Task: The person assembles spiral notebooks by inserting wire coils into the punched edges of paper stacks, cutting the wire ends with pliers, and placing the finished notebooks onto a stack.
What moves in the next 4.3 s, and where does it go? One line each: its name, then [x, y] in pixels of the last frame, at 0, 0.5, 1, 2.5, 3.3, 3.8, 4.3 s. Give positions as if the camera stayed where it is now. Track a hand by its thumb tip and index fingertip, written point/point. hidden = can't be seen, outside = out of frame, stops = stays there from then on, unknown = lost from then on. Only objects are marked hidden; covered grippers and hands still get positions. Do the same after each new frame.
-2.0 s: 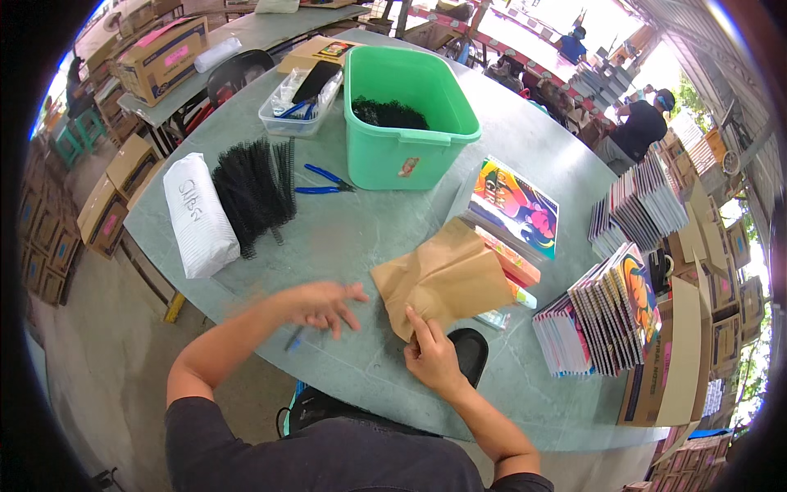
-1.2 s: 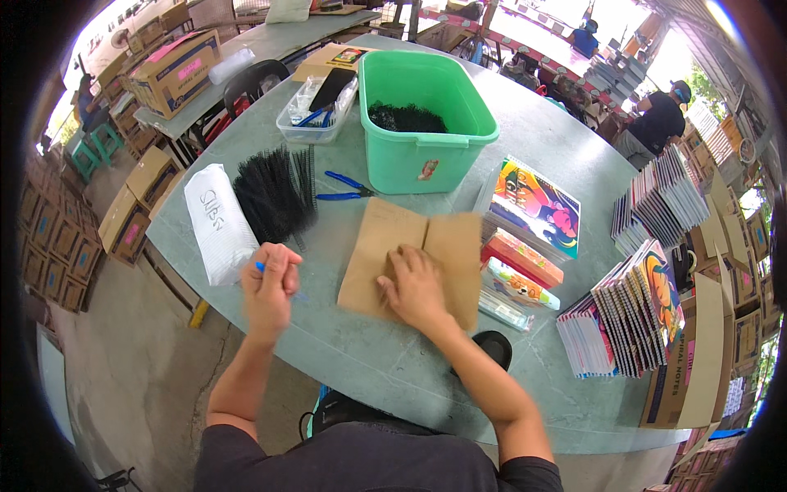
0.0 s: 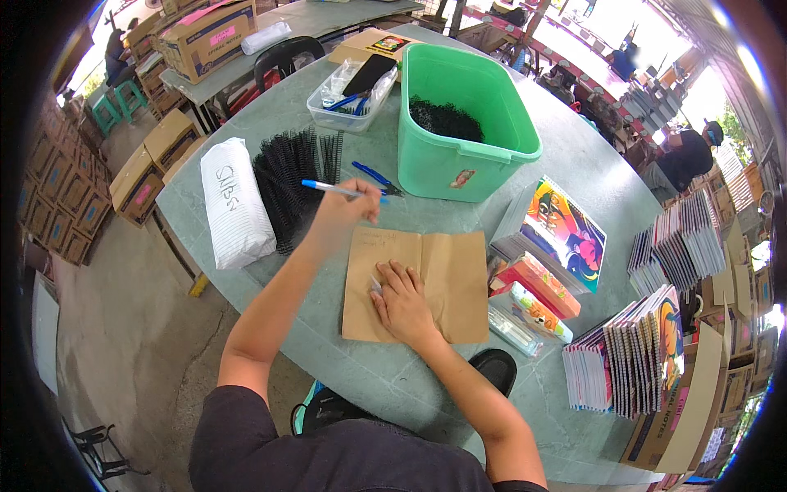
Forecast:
brown paper sheet: [418, 285] [418, 285] [418, 285] [418, 285] [418, 260] [406, 246] [433, 249]
blue ballpoint pen: [342, 191] [355, 213] [355, 219] [363, 284] [362, 247] [348, 250] [380, 237]
left hand: [377, 198]/[373, 194] [382, 225]/[374, 219] [379, 234]/[372, 231] [351, 252]/[357, 276] [392, 271]/[398, 251] [384, 268]/[396, 255] [407, 265]/[402, 237]
right hand: [375, 295]/[384, 289] [378, 296]/[388, 288] [378, 296]/[387, 286] [383, 301]/[391, 294] [435, 297]/[474, 268] [467, 276]/[431, 238] [440, 267]/[439, 253]

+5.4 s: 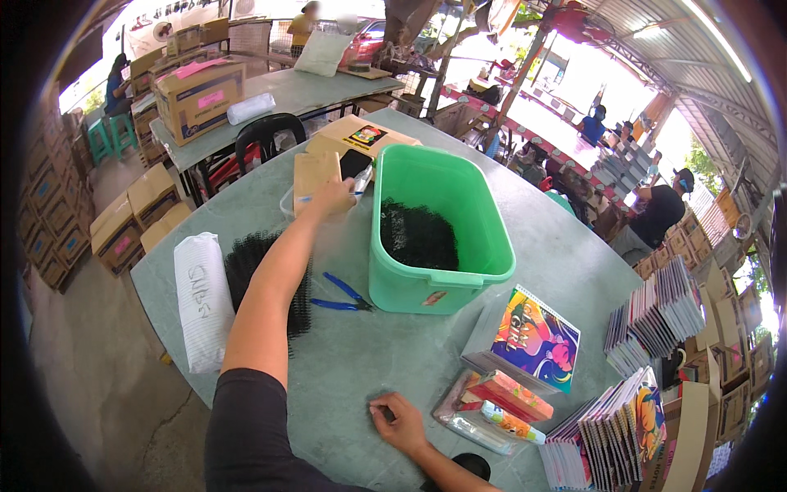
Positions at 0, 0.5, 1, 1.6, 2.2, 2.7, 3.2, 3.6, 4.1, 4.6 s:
brown paper sheet: [316, 180] [318, 175] [310, 172] [290, 169] [303, 177] [307, 185] [298, 185] [298, 185] [321, 191] [319, 190]
blue ballpoint pen: [309, 199] [297, 206] [289, 203] [306, 199] [289, 214] [283, 192] [277, 169] [272, 150] [307, 188] [303, 179]
blue-handled pliers: hidden hidden hidden hidden hidden [342, 188] [343, 178] [292, 143] [313, 191] [313, 195]
left hand: [348, 197]/[351, 187] [340, 210]/[336, 189] [328, 207]/[331, 199] [313, 198]/[315, 195] [334, 213]/[323, 204] [326, 183]/[326, 194] [328, 182]/[328, 193] [278, 151]/[285, 160] [300, 191]/[296, 189] [310, 168]/[298, 162]

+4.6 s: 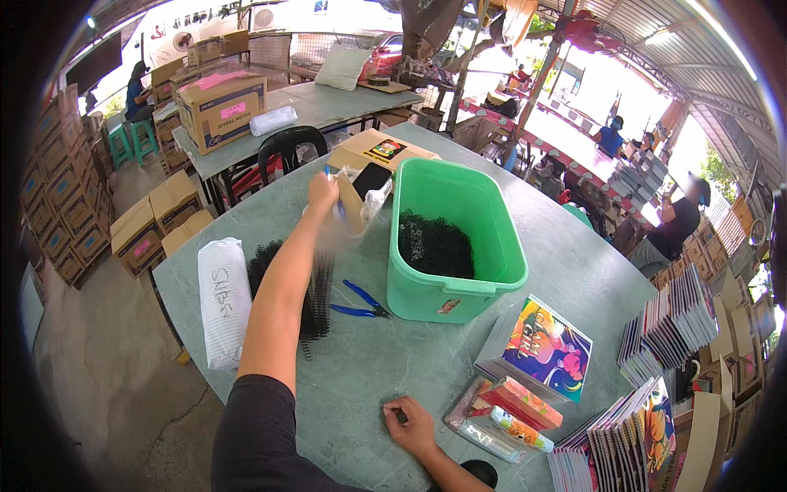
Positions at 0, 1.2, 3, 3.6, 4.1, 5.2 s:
batch of unbound notebooks with blue back covers: [546, 346] [546, 346] [546, 346] [558, 342] [561, 342] [585, 319]
left hand: [340, 180]/[328, 174] [425, 394]/[427, 389] [425, 396]/[430, 392] [425, 396]/[430, 391] [428, 393]/[433, 386] [548, 319]/[552, 329]
right hand: [388, 411]/[389, 408] [541, 469]/[542, 475] [512, 366]/[505, 347] [514, 365]/[505, 351] [537, 345]/[530, 314] [607, 311]/[611, 276]

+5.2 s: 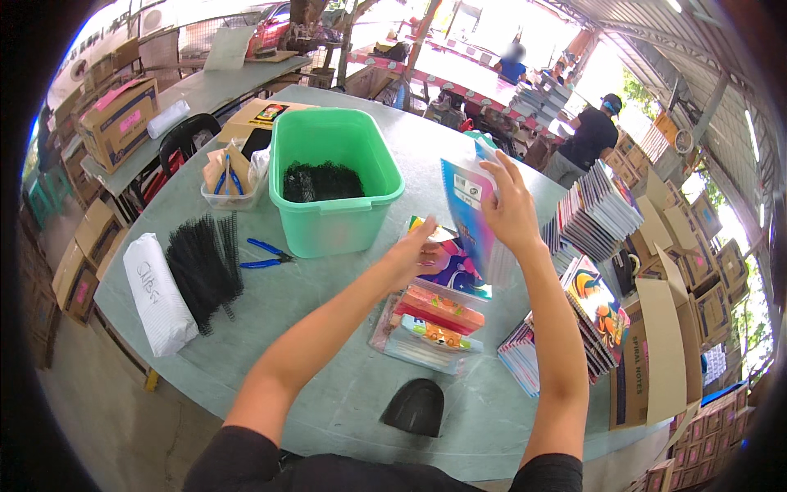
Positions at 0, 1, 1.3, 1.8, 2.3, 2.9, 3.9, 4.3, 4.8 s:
batch of unbound notebooks with blue back covers: [475, 216] [459, 246] [458, 251] [465, 222] [325, 333] [302, 357] [306, 340] [308, 334] [495, 310]
left hand: [435, 224]/[446, 234] [347, 289]/[348, 284] [348, 289]/[349, 284] [370, 290]/[369, 280] [281, 337]/[276, 295] [270, 368]/[254, 321] [283, 355]/[272, 325] [294, 347]/[280, 314] [462, 321]/[456, 287]
right hand: [490, 202]/[484, 168] [411, 281]/[398, 254] [412, 283]/[403, 255] [469, 236]/[460, 197] [369, 368]/[380, 329] [331, 370]/[348, 331] [332, 351]/[352, 316] [335, 340]/[348, 329] [520, 333]/[534, 317]

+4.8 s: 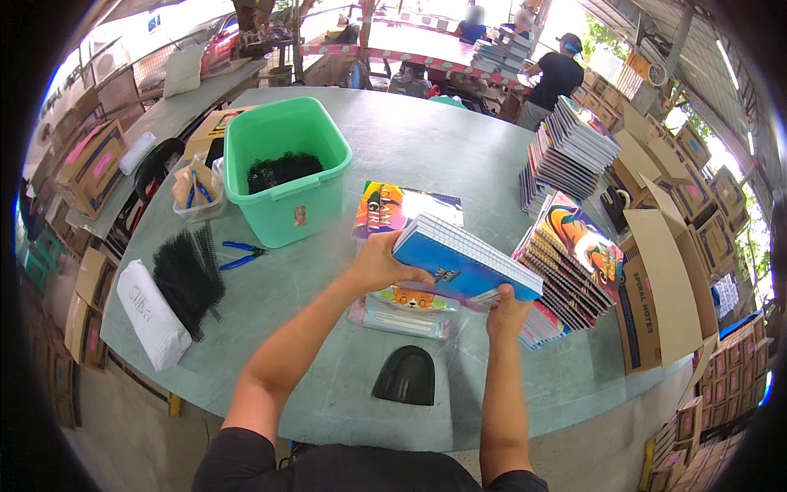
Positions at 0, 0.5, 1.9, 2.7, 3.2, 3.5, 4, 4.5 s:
batch of unbound notebooks with blue back covers: [465, 263] [420, 267] [407, 255] [412, 253] [416, 245] stops
single punched notebook with blue cover: hidden hidden hidden [410, 284] [410, 283] [410, 282] [412, 263] [410, 268]
black spiral wire coil: hidden hidden [230, 273] [304, 303] [312, 306] [314, 302] [330, 265] [334, 259]
left hand: [430, 280]/[419, 247] [320, 279]/[317, 271] [216, 279]/[212, 272] [311, 306]/[310, 298] [322, 312]/[320, 304] [323, 311]/[322, 292] [336, 268]/[333, 259] [344, 265]/[340, 252]
right hand: [496, 283]/[513, 266] [443, 278]/[460, 262] [368, 254]/[369, 229] [382, 288]/[369, 272] [383, 287]/[379, 252] [383, 286]/[376, 266] [351, 256]/[363, 249] [358, 260]/[358, 247]

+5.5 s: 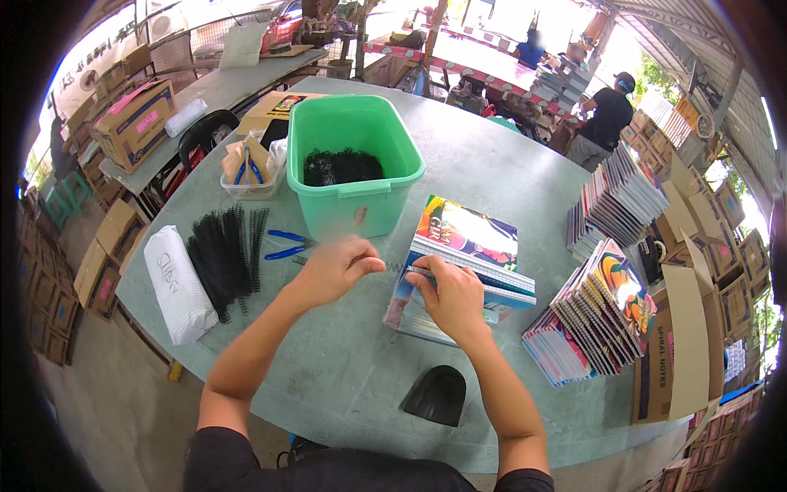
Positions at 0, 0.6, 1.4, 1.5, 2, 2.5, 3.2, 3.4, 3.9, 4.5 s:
black spiral wire coil: [369, 264] [386, 259] hidden hidden hidden hidden [402, 254] [434, 261] [450, 272] [457, 276]
black rounded rubber pad: [435, 396] [435, 396] [415, 301] [407, 267] [426, 263] [459, 279] [467, 343] [496, 313] [512, 331] [467, 373]
left hand: [386, 271]/[382, 257] [431, 361]/[421, 344] [393, 286]/[401, 272] [400, 277]/[408, 260] [414, 271]/[421, 254] [438, 278]/[448, 261] [465, 308]/[481, 298] [474, 290]/[490, 278] [500, 307]/[516, 297] [497, 309]/[500, 293]
right hand: [410, 276]/[419, 269] [422, 272]/[425, 261] [465, 290]/[469, 290] [465, 290]/[469, 289] [469, 291]/[468, 282] [501, 306]/[502, 297] [502, 301]/[499, 294] [523, 295]/[502, 291] [529, 299]/[504, 297] [500, 314]/[502, 297]

